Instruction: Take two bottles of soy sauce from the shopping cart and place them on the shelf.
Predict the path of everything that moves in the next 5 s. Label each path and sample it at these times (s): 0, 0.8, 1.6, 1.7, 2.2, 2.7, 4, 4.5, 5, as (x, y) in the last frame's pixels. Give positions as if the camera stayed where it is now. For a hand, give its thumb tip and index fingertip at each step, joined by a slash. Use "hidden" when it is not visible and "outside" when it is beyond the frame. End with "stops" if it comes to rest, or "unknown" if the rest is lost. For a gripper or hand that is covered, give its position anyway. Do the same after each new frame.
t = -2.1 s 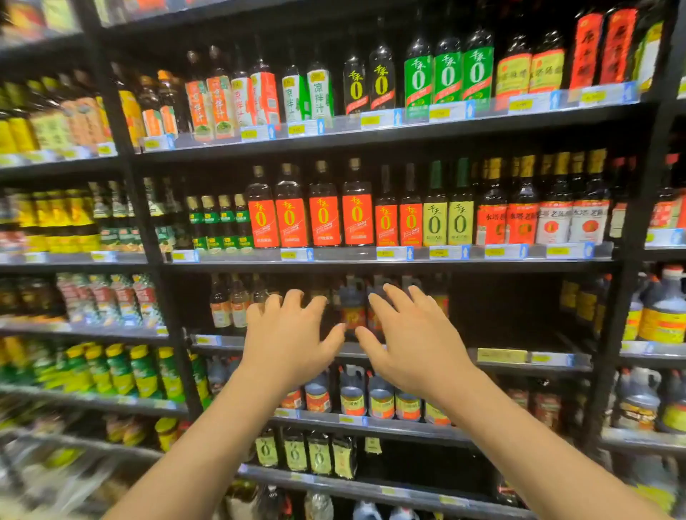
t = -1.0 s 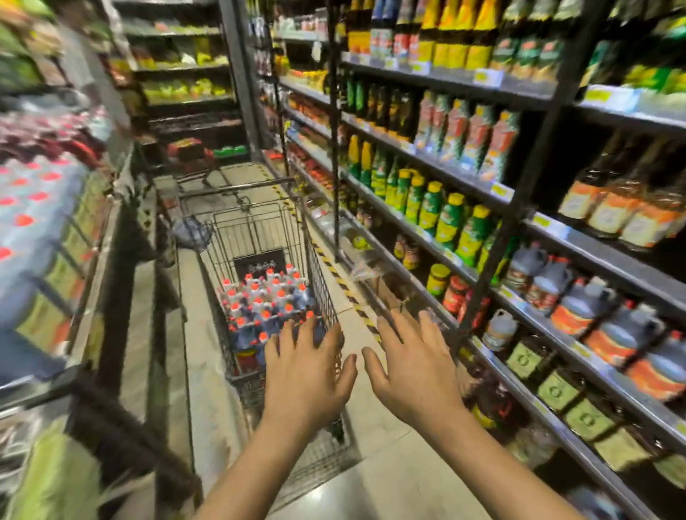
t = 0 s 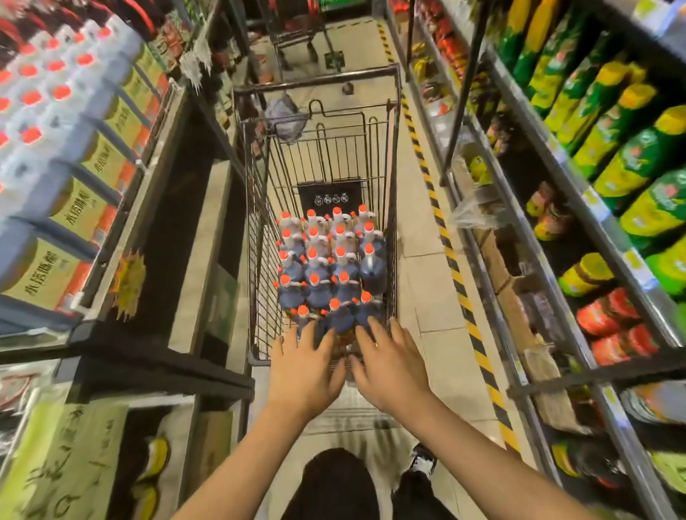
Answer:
soy sauce bottle with red and yellow label: (305, 322) (307, 322) (306, 324) (306, 325) (305, 331) (307, 328) (372, 406) outside hidden
soy sauce bottle with red and yellow label: (369, 314) (360, 306) (352, 331) (354, 335) (355, 327) (353, 322) (436, 504) hidden hidden
left hand: (342, 361)/(328, 335) (304, 329)/(304, 314) (305, 333)/(301, 318) (307, 336)/(300, 313) (313, 335)/(302, 324) (314, 346)/(302, 319) (350, 460)/(388, 395) unknown
right hand: (353, 355)/(362, 330) (367, 314)/(364, 302) (345, 343)/(356, 326) (345, 351)/(357, 328) (349, 344)/(360, 322) (342, 345)/(356, 320) outside/(470, 466) unknown

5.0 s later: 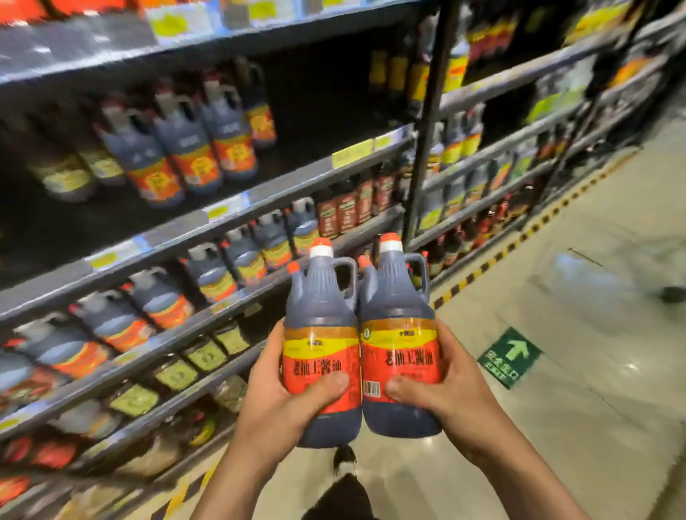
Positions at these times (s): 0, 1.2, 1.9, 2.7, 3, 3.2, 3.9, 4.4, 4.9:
soy sauce bottle with red and yellow label: (322, 352) (523, 169) (513, 114) (474, 52) (457, 61) (450, 71) (440, 78) stops
soy sauce bottle with red and yellow label: (399, 345) (608, 144) (583, 73) (525, 23) (511, 27) (503, 38) (501, 37) (501, 37) hidden
left hand: (353, 384)/(326, 323) (579, 167)/(538, 132) (548, 116)/(525, 81) (512, 53)/(503, 17) (500, 56)/(476, 30) (494, 64)/(465, 43) (489, 70)/(471, 49) (513, 108)/(494, 113) (529, 176)/(507, 189)
right hand: (391, 394)/(399, 326) (590, 176)/(587, 153) (575, 112)/(571, 81) (515, 54)/(519, 22) (505, 57)/(506, 33) (502, 64)/(496, 41) (504, 67)/(499, 40) (514, 99)/(494, 96) (522, 163)/(488, 167)

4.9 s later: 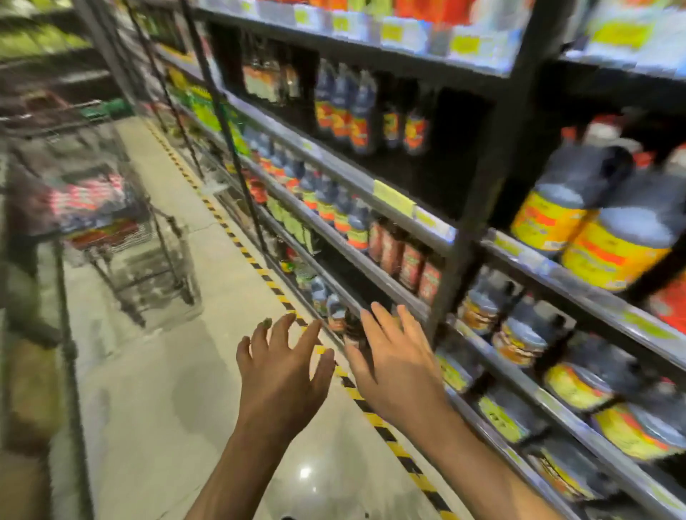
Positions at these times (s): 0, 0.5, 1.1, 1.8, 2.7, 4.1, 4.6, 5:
soy sauce bottle with red and yellow label: hidden hidden (97, 211) (97, 211) (97, 211) (103, 222) (66, 184) (55, 149)
soy sauce bottle with red and yellow label: hidden hidden (112, 204) (112, 204) (112, 204) (114, 205) (83, 169) (68, 135)
left hand: (325, 354)/(313, 329) (123, 340)/(114, 331) (100, 237)/(88, 240) (26, 205)/(21, 210) (72, 175)/(68, 179) (108, 222)/(97, 219) (63, 177)/(67, 185) (51, 141)/(59, 146)
right hand: (350, 346)/(365, 318) (146, 320)/(165, 291) (106, 216)/(120, 214) (34, 196)/(43, 188) (80, 168)/(89, 164) (111, 218)/(124, 211) (78, 176)/(97, 181) (71, 140)/(82, 149)

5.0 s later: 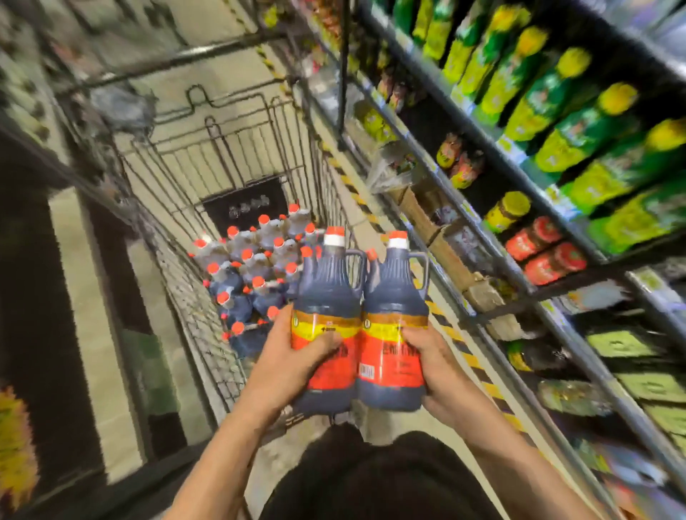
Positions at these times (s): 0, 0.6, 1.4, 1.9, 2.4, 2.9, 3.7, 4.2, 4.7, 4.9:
soy sauce bottle with red and yellow label: (326, 330) outside outside hidden hidden hidden hidden hidden hidden hidden
soy sauce bottle with red and yellow label: (393, 330) outside hidden hidden hidden hidden hidden hidden hidden hidden
left hand: (343, 341)/(327, 310) outside unknown
right hand: (396, 337)/(384, 320) outside unknown

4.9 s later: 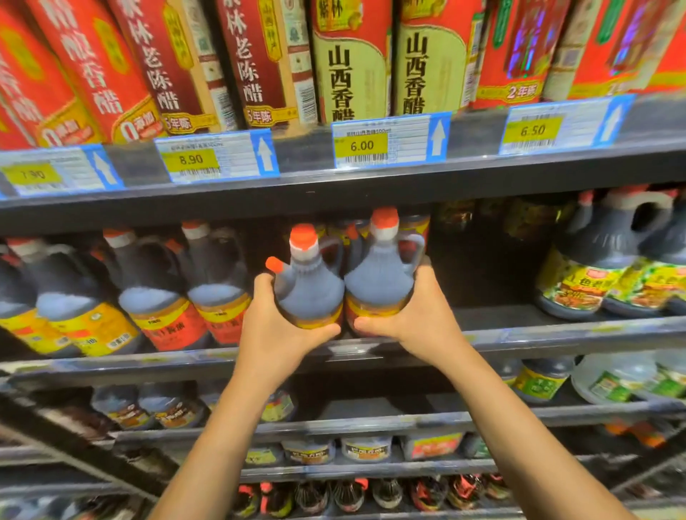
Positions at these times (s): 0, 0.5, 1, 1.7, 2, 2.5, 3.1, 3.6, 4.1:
soy sauce bottle with red and yellow label: (379, 281) (364, 281) (364, 281) hidden hidden hidden hidden hidden hidden
left hand: (337, 325)/(293, 290) (310, 338)/(264, 292) (242, 451)/(221, 420) outside outside outside unknown
right hand: (354, 324)/(388, 260) (363, 325)/(390, 277) (263, 446)/(273, 401) outside outside outside outside unknown

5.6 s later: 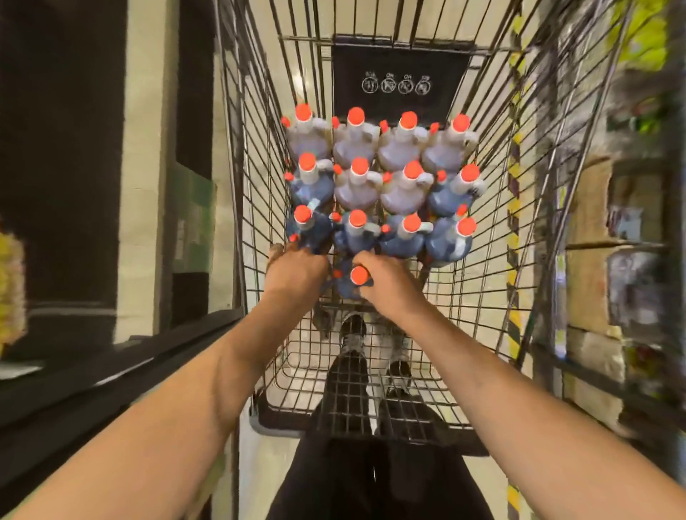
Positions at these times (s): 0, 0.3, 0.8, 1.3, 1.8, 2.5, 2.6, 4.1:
soy sauce bottle with red and yellow label: (297, 261) (344, 292) (346, 304) (347, 305) (371, 306) outside hidden hidden
soy sauce bottle with red and yellow label: (355, 279) (383, 296) (396, 297) (393, 293) (432, 311) outside hidden hidden
left hand: (324, 280)/(321, 270) (351, 297)/(353, 288) (352, 338)/(345, 287) (350, 309)/(348, 291) (387, 356)/(370, 301) unknown
right hand: (361, 293)/(357, 273) (391, 308)/(384, 292) (386, 320)/(400, 272) (385, 324)/(394, 278) (410, 335)/(423, 308) unknown

